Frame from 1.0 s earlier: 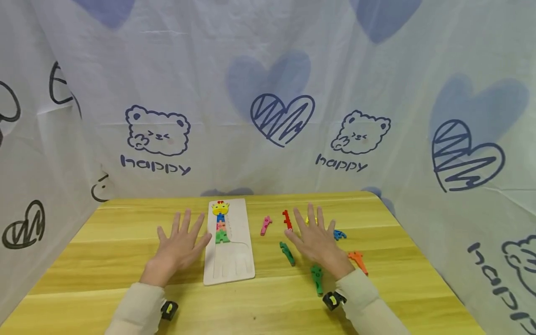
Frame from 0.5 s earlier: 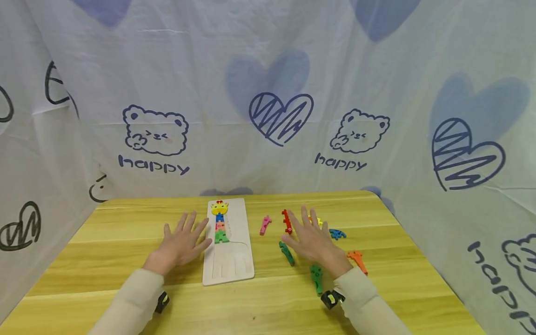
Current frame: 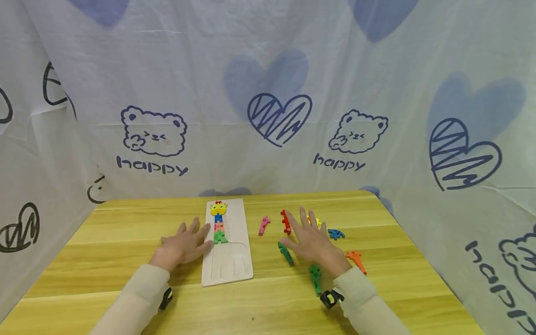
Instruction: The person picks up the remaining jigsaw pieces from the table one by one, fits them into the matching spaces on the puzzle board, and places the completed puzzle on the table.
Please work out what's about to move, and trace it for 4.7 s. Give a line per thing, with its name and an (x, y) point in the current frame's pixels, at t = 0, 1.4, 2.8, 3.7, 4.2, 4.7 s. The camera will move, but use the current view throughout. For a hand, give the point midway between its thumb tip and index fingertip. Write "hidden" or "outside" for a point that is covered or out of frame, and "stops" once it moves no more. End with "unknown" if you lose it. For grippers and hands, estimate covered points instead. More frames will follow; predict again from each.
red puzzle piece: (286, 221) (286, 221) (284, 221) (284, 223) (283, 222) (268, 218)
right hand: (281, 221) (272, 222) (278, 224) (278, 227) (277, 226) (264, 222)

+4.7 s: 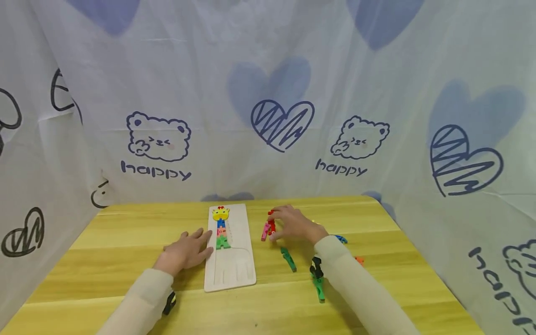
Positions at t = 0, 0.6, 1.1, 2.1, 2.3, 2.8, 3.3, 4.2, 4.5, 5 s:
red puzzle piece: (271, 222) (255, 223) (249, 224) (232, 227) (231, 228) stops
right hand: (266, 226) (251, 227) (245, 229) (228, 232) (227, 232) (225, 232) (224, 234) (224, 234) (224, 234) (235, 228)

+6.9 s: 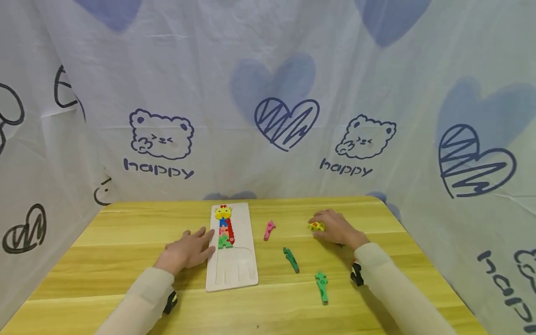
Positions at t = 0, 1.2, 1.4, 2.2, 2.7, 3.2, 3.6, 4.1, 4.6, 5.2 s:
yellow puzzle piece: (317, 226) (313, 228) (309, 227) (287, 227) (265, 233) (250, 239) (245, 241) (237, 244) (232, 246) (230, 249)
right hand: (307, 225) (304, 226) (300, 225) (277, 227) (256, 232) (242, 239) (237, 241) (230, 244) (226, 248) (225, 250)

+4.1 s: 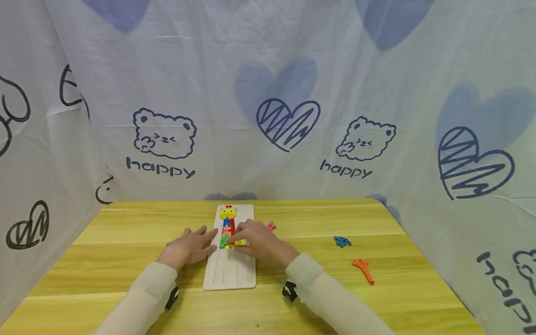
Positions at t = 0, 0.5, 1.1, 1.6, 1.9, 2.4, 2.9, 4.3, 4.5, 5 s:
yellow puzzle piece: (238, 244) (233, 246) (230, 248) stops
right hand: (230, 243) (226, 247) (225, 249) (224, 249) (225, 248) (234, 244) (264, 237) (322, 233) (325, 235) (334, 239)

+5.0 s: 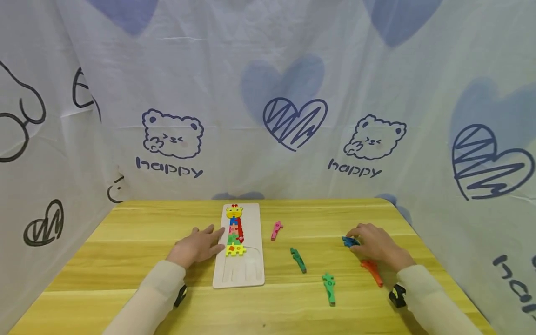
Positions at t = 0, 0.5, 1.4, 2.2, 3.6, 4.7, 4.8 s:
blue puzzle piece: (351, 242) (349, 242) (310, 238) (277, 239) (252, 247) stops
right hand: (341, 239) (339, 240) (302, 235) (270, 238) (245, 246) stops

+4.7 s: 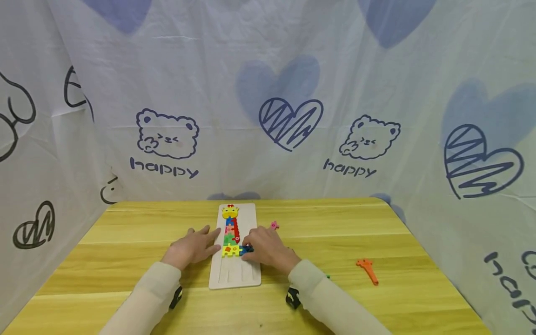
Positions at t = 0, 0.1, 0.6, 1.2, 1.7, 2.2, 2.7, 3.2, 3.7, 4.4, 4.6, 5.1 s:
pink puzzle piece: (275, 226) (275, 226) (274, 228) (273, 230) (273, 231) (266, 231) (252, 239) (240, 250) (228, 262) (225, 267) stops
right hand: (242, 247) (242, 247) (257, 230) (265, 231) (265, 232) (260, 230) (246, 237) (235, 248) (224, 260) (220, 265) stops

